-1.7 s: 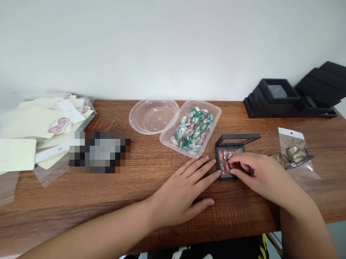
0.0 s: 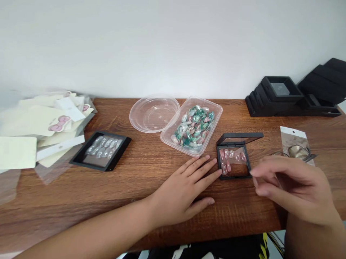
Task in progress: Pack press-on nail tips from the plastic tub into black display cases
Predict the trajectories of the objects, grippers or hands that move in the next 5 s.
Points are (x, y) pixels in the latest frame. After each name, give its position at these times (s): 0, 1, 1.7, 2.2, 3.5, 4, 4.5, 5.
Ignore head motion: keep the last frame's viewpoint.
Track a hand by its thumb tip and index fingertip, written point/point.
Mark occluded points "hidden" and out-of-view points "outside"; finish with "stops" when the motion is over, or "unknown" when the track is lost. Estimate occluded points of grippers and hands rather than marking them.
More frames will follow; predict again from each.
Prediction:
pink press-on nail tip: (255, 181) (320, 163) (248, 164) (243, 162) (232, 164) stops
right hand: (254, 184)/(251, 177) (339, 176)/(306, 170) (249, 165)/(240, 161) (248, 162)/(237, 162) (240, 167)/(234, 163) (242, 162)/(234, 162) (234, 152)/(225, 152) (197, 120)/(192, 118)

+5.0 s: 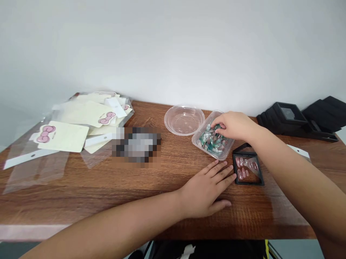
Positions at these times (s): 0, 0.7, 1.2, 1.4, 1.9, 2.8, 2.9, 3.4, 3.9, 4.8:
pink glitter press-on nail tip: hidden hidden hidden (220, 141) (226, 136) (241, 197) (238, 199) (240, 210) (231, 216) (231, 182)
left hand: (233, 206)/(236, 176) (232, 205)/(235, 177) (232, 205)/(235, 177) (232, 204)/(234, 177) (231, 205)/(234, 177) (233, 192)/(239, 183) (236, 194)/(240, 185) (235, 212)/(240, 219) (242, 217)/(237, 210) (229, 182)/(234, 177)
right hand: (218, 130)/(212, 128) (219, 133)/(216, 137) (220, 142)/(215, 142) (219, 146)/(217, 144) (226, 142)/(232, 140) (247, 200)/(249, 203) (242, 204)/(242, 206) (241, 217)/(239, 216) (238, 233)/(231, 217) (232, 185)/(231, 190)

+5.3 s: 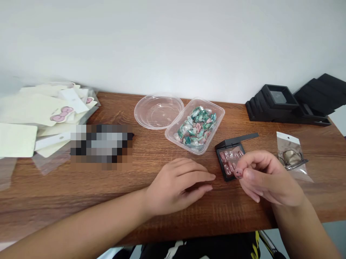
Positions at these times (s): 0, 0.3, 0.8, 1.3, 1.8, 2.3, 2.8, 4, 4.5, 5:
pink glitter press-on nail tip: (238, 173) (256, 180) (244, 166) (241, 162) (239, 163) (238, 163) (240, 163) (238, 165) stops
left hand: (210, 186)/(214, 178) (212, 200)/(221, 192) (211, 205)/(223, 183) (209, 204)/(223, 180) (210, 204)/(222, 183) (210, 204)/(220, 187) (209, 204)/(220, 187) (212, 206)/(221, 187) (212, 208)/(221, 187) (212, 209)/(222, 187)
right hand: (242, 176)/(236, 180) (259, 182)/(256, 185) (243, 166)/(244, 170) (242, 164)/(242, 171) (243, 165)/(241, 163) (243, 165)/(244, 167) (243, 166)/(248, 171) (260, 162)/(258, 164) (204, 127)/(201, 121) (203, 130)/(198, 127)

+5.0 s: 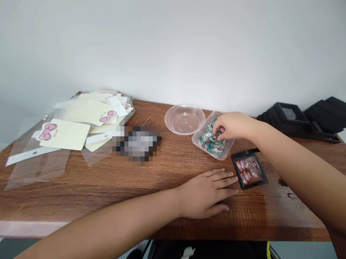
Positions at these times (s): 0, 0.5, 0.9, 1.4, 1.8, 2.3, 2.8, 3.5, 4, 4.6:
open black display case: (249, 168) (249, 168) (249, 168) (249, 168) (249, 168) (248, 166) (247, 166) (246, 165) (246, 165) (240, 169)
small pink press-on nail tip: (217, 134) (222, 122) (297, 141) (296, 168) (270, 174) (259, 174) (259, 173) (256, 168) (254, 165) (246, 175)
right hand: (220, 138)/(215, 136) (224, 126)/(219, 127) (305, 139)/(279, 139) (298, 168)/(295, 174) (274, 175)/(276, 177) (265, 176)/(262, 175) (265, 177)/(261, 174) (261, 171)/(259, 171) (257, 167)/(256, 167) (256, 180)/(252, 177)

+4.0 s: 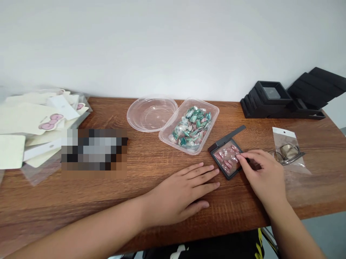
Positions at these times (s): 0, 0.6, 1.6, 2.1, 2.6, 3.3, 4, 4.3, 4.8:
open black display case: (228, 155) (220, 162) (219, 159) stops
small pink press-on nail tip: (237, 155) (229, 167) stops
left hand: (207, 203)/(220, 185) (206, 196)/(217, 168) (207, 190)/(217, 173) (206, 189)/(215, 167) (207, 188)/(211, 158) (207, 190)/(213, 161) (208, 190)/(214, 170) (209, 191)/(214, 180) (207, 188)/(214, 175)
right hand: (240, 156)/(240, 157) (239, 171)/(235, 169) (222, 157)/(214, 158) (222, 158)/(214, 161) (225, 159)/(214, 162) (220, 157)/(216, 155) (220, 166)/(214, 160) (220, 164)/(213, 160) (223, 162)/(219, 162)

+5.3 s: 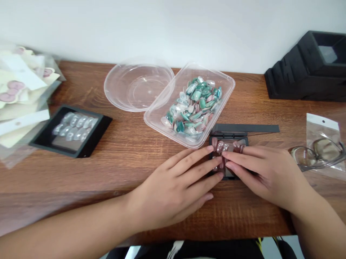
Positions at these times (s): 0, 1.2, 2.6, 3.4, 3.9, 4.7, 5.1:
left hand: (212, 193)/(223, 175) (212, 193)/(221, 158) (212, 197)/(222, 160) (211, 198)/(220, 162) (211, 193)/(220, 158) (207, 184)/(215, 155) (208, 184)/(216, 155)
right hand: (233, 162)/(223, 155) (238, 154)/(229, 147) (248, 153)/(238, 147) (244, 158)/(236, 159) (251, 155)/(245, 149) (250, 154)/(248, 148) (247, 157)/(241, 146)

